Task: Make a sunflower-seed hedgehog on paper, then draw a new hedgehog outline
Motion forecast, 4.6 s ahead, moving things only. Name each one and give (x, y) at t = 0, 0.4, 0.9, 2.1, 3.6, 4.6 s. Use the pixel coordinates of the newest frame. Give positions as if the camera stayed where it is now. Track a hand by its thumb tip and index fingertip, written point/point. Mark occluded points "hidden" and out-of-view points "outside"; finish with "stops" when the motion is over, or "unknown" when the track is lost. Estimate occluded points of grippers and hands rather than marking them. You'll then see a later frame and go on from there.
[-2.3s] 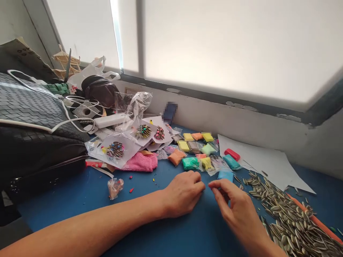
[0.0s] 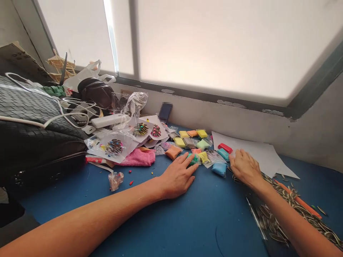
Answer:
small white paper sheet: (265, 161) (257, 158) (256, 157) (208, 192) (221, 223) (219, 222)
black and clear pen: (256, 218) (256, 218) (256, 218) hidden (239, 190) (245, 200)
left hand: (194, 178)/(198, 167) (195, 178)/(197, 167) (195, 178)/(197, 168) (191, 171)/(199, 166) (196, 224)/(204, 191) (204, 226)/(205, 190)
right hand: (227, 159)/(231, 152) (228, 163)/(231, 158) (231, 165)/(234, 159) (235, 192)/(231, 195) (223, 185)/(226, 194) (213, 189)/(220, 207)

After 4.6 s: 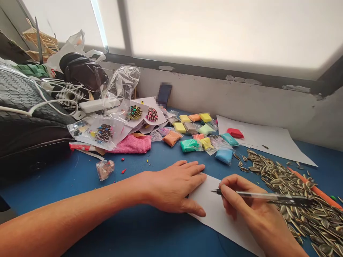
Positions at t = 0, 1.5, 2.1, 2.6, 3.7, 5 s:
small white paper sheet: (222, 212) (215, 205) (215, 206) (215, 207) hidden (220, 211)
black and clear pen: (260, 196) (237, 184) (237, 185) (237, 187) (237, 188) (240, 192)
left hand: (205, 220)/(207, 180) (205, 216)/(208, 172) unknown
right hand: (219, 182)/(225, 201) (207, 183)/(203, 188) (207, 182)/(205, 192) (207, 184)/(203, 189) (208, 187)/(204, 188) (210, 188)/(205, 189)

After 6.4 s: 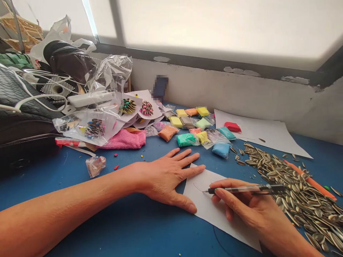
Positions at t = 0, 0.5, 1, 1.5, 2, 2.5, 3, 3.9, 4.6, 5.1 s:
small white paper sheet: hidden (219, 205) (219, 205) (219, 205) (219, 206) (219, 206) (220, 206) (219, 205) (216, 199) (215, 199)
black and clear pen: (245, 189) (252, 189) (253, 189) (255, 188) (259, 193) (264, 192) (273, 191) (272, 194) (242, 216) (237, 213)
right hand: (215, 186)/(209, 190) (221, 185)/(216, 188) (222, 186)/(216, 188) (224, 183)/(218, 185) (223, 186)/(219, 185) (226, 183)/(224, 191) (237, 187)/(242, 204) (240, 201)/(260, 222) (209, 201)/(199, 193) (207, 197)/(199, 191)

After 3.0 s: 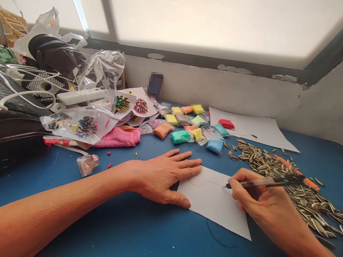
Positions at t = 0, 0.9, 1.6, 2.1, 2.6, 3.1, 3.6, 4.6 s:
small white paper sheet: (213, 199) (212, 198) (209, 193) (208, 192) (208, 193) (209, 193) (208, 194) (213, 197)
black and clear pen: (263, 182) (261, 185) (233, 207) (229, 204) (229, 205) (228, 205) (237, 205) (265, 197)
left hand: (193, 211)/(204, 169) (193, 210)/(205, 169) (191, 206)/(201, 165) (190, 206)/(201, 165) (190, 206)/(201, 165) (190, 205)/(200, 165) (190, 208)/(200, 166) (192, 210)/(201, 166)
right hand: (229, 180)/(234, 196) (232, 193)/(250, 212) (202, 195)/(193, 188) (200, 191)/(192, 185) (201, 193)/(193, 186) (199, 192)/(191, 186) (205, 195)/(196, 192) (230, 191)/(234, 214)

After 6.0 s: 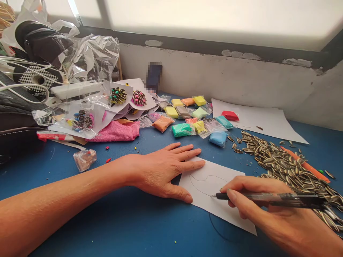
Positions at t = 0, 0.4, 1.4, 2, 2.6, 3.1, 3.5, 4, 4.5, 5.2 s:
small white paper sheet: (216, 192) (215, 191) hidden (217, 191) (216, 190) (215, 190) (216, 190) (216, 190) (215, 190) (212, 186)
black and clear pen: (268, 198) (274, 196) (275, 200) (286, 197) (289, 190) (290, 193) (289, 192) (292, 189) (288, 193) (258, 198)
right hand: (226, 187)/(228, 208) (232, 192)/(234, 213) (230, 188)/(235, 212) (243, 195)/(246, 211) (247, 189)/(249, 203) (244, 188)/(250, 206) (247, 187)/(254, 209) (246, 185)/(252, 210) (237, 185)/(243, 208) (217, 182)/(216, 189)

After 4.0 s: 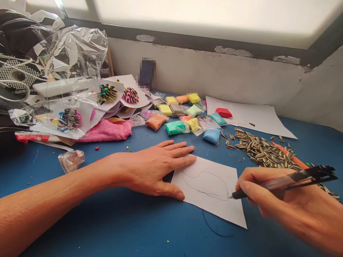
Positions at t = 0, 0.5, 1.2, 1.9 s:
black and clear pen: (281, 183) (278, 187) (249, 193) (248, 197)
right hand: (238, 180)/(244, 205) (230, 181)/(235, 203) (210, 179)/(209, 185) (208, 183)/(210, 191)

